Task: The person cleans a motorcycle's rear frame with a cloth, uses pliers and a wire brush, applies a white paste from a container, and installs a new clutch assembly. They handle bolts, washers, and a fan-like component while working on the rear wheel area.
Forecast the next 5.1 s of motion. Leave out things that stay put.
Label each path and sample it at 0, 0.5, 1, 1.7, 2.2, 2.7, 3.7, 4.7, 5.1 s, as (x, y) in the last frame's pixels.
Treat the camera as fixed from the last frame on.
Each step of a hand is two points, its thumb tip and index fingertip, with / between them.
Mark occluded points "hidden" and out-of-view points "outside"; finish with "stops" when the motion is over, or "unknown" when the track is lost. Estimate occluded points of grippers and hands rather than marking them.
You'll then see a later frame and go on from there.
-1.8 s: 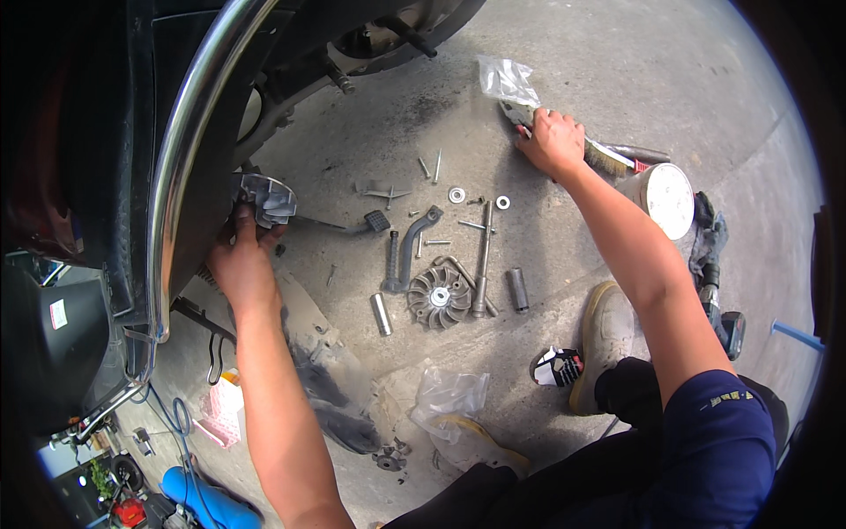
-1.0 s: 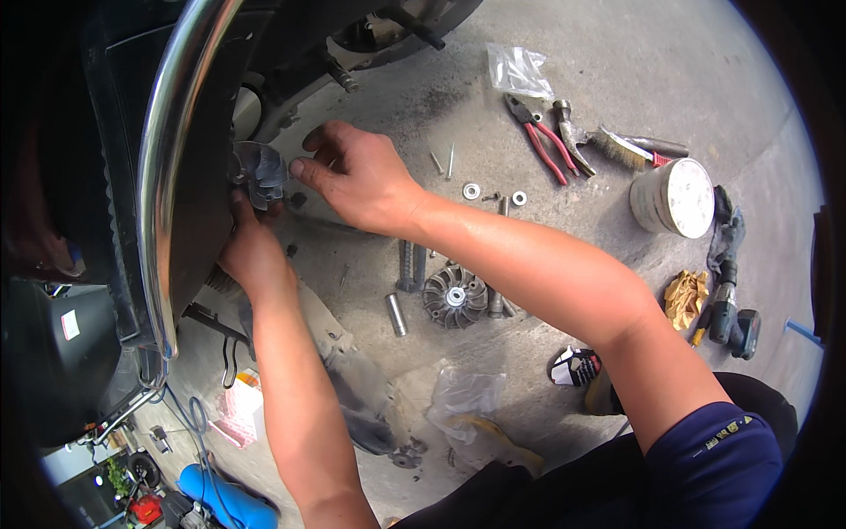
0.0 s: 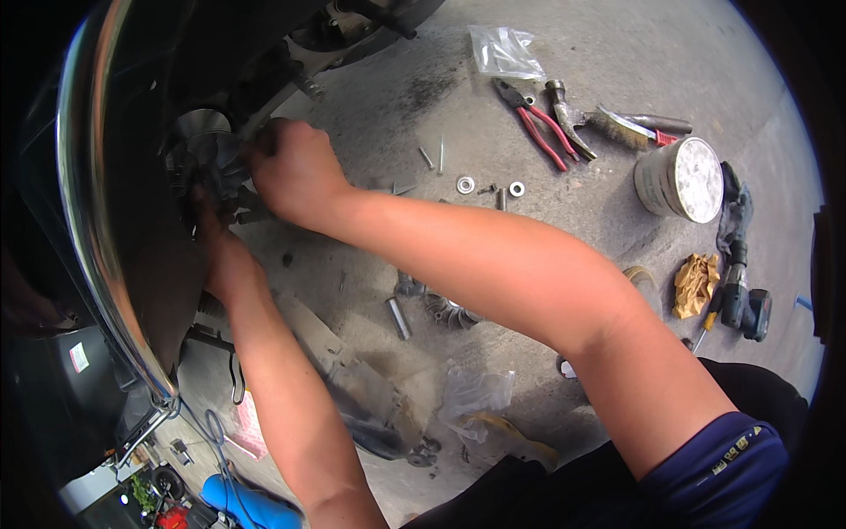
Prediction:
thin metal washer: (457, 297) (457, 297) (457, 297) (457, 297) (457, 297) (452, 299) (421, 259) hidden hidden
left hand: (199, 189)/(195, 180) (197, 191)/(195, 181) (177, 199)/(182, 183) (240, 208)/(225, 202) (261, 225)/(246, 221) (310, 217)/(299, 211) (253, 225)/(248, 218) (204, 195)/(222, 168) (199, 195)/(206, 173)
right hand: (250, 152)/(264, 155) (242, 148)/(260, 160) (246, 150)/(262, 159) (440, 233)/(441, 226) (466, 260)/(465, 249) (466, 300)/(465, 294) (429, 258)/(426, 249) (220, 178)/(222, 172) (221, 168)/(237, 169)

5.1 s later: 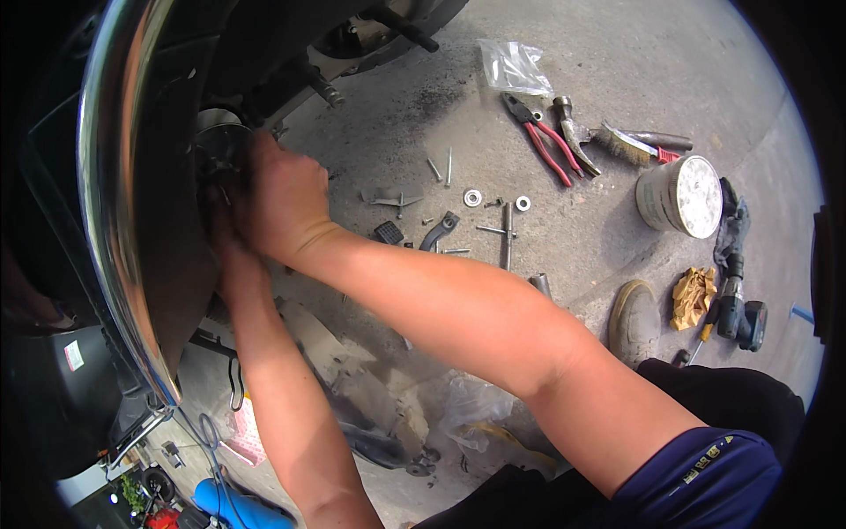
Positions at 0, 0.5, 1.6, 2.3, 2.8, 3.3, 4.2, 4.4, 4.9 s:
shiny metal sleeve: (400, 329) (400, 329) (400, 329) (400, 329) (399, 326) (406, 344) (441, 392) stops
left hand: (206, 197)/(213, 175) (201, 205)/(216, 181) (201, 196)/(201, 172) (210, 193)/(215, 172) (218, 196)/(219, 182) (241, 195)/(234, 189) (251, 203)/(236, 194) (252, 203)/(241, 194) (252, 209)/(234, 199)
right hand: (232, 171)/(248, 172) (222, 182)/(227, 188) (511, 180)/(507, 166) (513, 197)/(507, 188) (429, 348)/(411, 336) (429, 350)/(418, 344) (470, 331)/(438, 297) (467, 325)/(436, 300) (467, 338)/(439, 312)

